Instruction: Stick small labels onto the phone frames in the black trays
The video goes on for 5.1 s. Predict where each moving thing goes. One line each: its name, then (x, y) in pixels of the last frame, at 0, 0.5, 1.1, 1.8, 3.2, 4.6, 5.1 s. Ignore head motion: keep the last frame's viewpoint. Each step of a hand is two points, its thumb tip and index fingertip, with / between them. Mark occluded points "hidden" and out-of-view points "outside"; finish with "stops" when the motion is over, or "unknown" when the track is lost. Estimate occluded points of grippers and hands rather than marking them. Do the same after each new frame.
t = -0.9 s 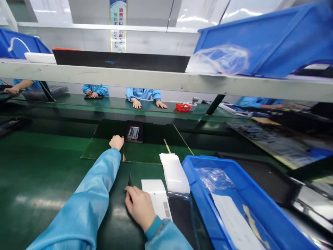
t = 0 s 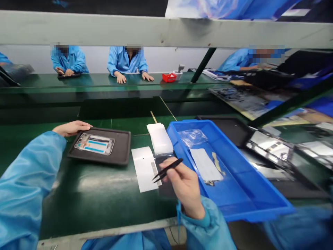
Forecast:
black tweezers: (168, 170) (178, 175) (160, 166) (159, 167) (160, 175) (115, 155) (114, 157)
black tray with phone frame: (100, 146) (104, 181) stops
white label backing sheet: (146, 169) (146, 169) (146, 169) (146, 169) (137, 172) (139, 163) (139, 163)
small gray label: hidden hidden hidden hidden (140, 176) (100, 162) (100, 163)
left hand: (92, 129)/(93, 129) (123, 148)/(126, 146) (139, 174)/(145, 162) (141, 174)/(146, 163) (140, 176)/(140, 177) (104, 188)/(104, 185) (95, 166)/(96, 168)
right hand: (167, 168)/(160, 166) (167, 173)/(168, 171) (150, 168)/(151, 167) (151, 169)/(151, 167) (148, 176)/(150, 174) (104, 157)/(109, 158) (105, 159)/(108, 159)

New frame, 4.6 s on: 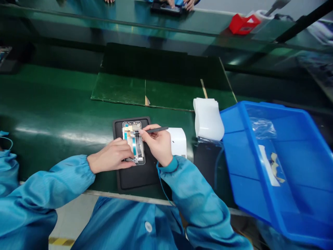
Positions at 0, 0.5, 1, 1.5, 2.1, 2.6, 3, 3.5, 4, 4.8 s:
black tweezers: (152, 131) (149, 131) (149, 132) (148, 131) (148, 132) (148, 132) (148, 132) (153, 131) (154, 130) (166, 131)
black tray with phone frame: (137, 153) (136, 153) (136, 153) (136, 153) (136, 153) (136, 153) (136, 153) (136, 153) (136, 153) (102, 146)
left hand: (134, 162)/(133, 158) (124, 136)/(124, 137) (124, 136)/(124, 137) (124, 136)/(124, 137) (124, 137)/(124, 137) (125, 137)/(125, 134) (127, 140)/(129, 136) (126, 141)/(132, 135) (127, 142)/(129, 139) (90, 122)/(84, 129)
right hand: (140, 130)/(143, 131) (137, 131)/(140, 132) (137, 131)/(140, 131) (137, 131)/(139, 132) (137, 131)/(140, 132) (137, 132)/(139, 132) (137, 132)/(139, 133) (141, 129)/(143, 130) (141, 129)/(144, 130) (154, 128)/(156, 130)

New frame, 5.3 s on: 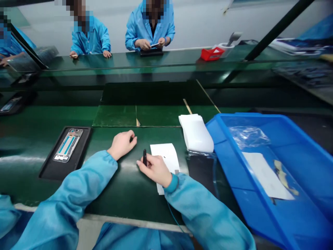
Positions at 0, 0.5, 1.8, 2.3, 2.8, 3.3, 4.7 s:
left hand: (135, 138)/(133, 139) (141, 140)/(137, 143) stops
right hand: (139, 161)/(142, 165) (139, 160)/(147, 166) (142, 159)/(141, 157) (144, 156)/(143, 155) (144, 158)/(142, 156) (143, 159)/(142, 158) (146, 158)/(147, 157)

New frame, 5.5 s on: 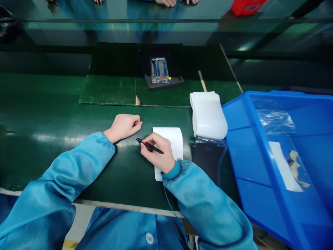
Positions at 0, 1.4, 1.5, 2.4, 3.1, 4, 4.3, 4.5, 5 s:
black tweezers: (150, 147) (146, 160) (156, 186) (206, 159) (204, 162) (219, 176) (206, 174) (198, 172) (191, 167)
black tray with yellow-tagged phone frame: (161, 69) (130, 78) (122, 92) (126, 159) stops
small gray label: hidden hidden hidden hidden hidden (178, 169) (169, 169) (162, 167) (157, 163)
left hand: (140, 122)/(136, 125) (105, 75)/(106, 73) (97, 81)/(99, 77) (170, 159)/(178, 152) (171, 161)/(176, 154) (179, 167)/(179, 165) (164, 163)/(167, 166) (159, 161)/(160, 163) (144, 150)/(148, 146)
right hand: (144, 144)/(144, 144) (137, 164)/(136, 159) (143, 196)/(143, 187) (190, 160)/(191, 156) (188, 160)/(190, 158) (195, 172)/(200, 170) (184, 171)/(189, 168) (177, 170)/(181, 166) (169, 165)/(175, 163)

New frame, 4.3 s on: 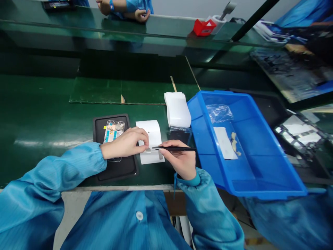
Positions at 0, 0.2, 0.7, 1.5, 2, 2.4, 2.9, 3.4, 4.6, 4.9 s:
black tweezers: (174, 149) (169, 148) (164, 145) (131, 128) stops
small gray label: (150, 149) (145, 149) (141, 146) (115, 132) stops
left hand: (146, 147)/(148, 148) (142, 145)/(144, 147) (131, 136)/(133, 133) (108, 149)/(104, 140) (110, 142)/(111, 135) stops
right hand: (160, 149)/(164, 147) (155, 149)/(158, 146) (150, 146)/(154, 144) (118, 129)/(124, 130) stops

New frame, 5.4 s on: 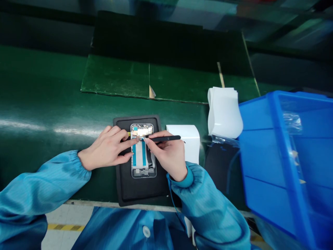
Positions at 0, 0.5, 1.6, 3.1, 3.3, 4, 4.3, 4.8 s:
black tweezers: (161, 139) (164, 138) (211, 152) (208, 151) (212, 152) (164, 128) stops
white label backing sheet: (185, 145) (185, 145) (184, 152) (187, 153) (187, 154) (194, 144) stops
left hand: (131, 151)/(136, 140) (131, 153)/(139, 139) (176, 144)/(183, 135) (175, 150)/(176, 139) (176, 149)/(179, 137) (133, 138)/(137, 132) stops
right hand: (146, 137)/(149, 138) (148, 137)/(152, 137) (195, 147)/(197, 144) (192, 146)/(194, 145) (197, 147)/(199, 146) (147, 130)/(151, 130) stops

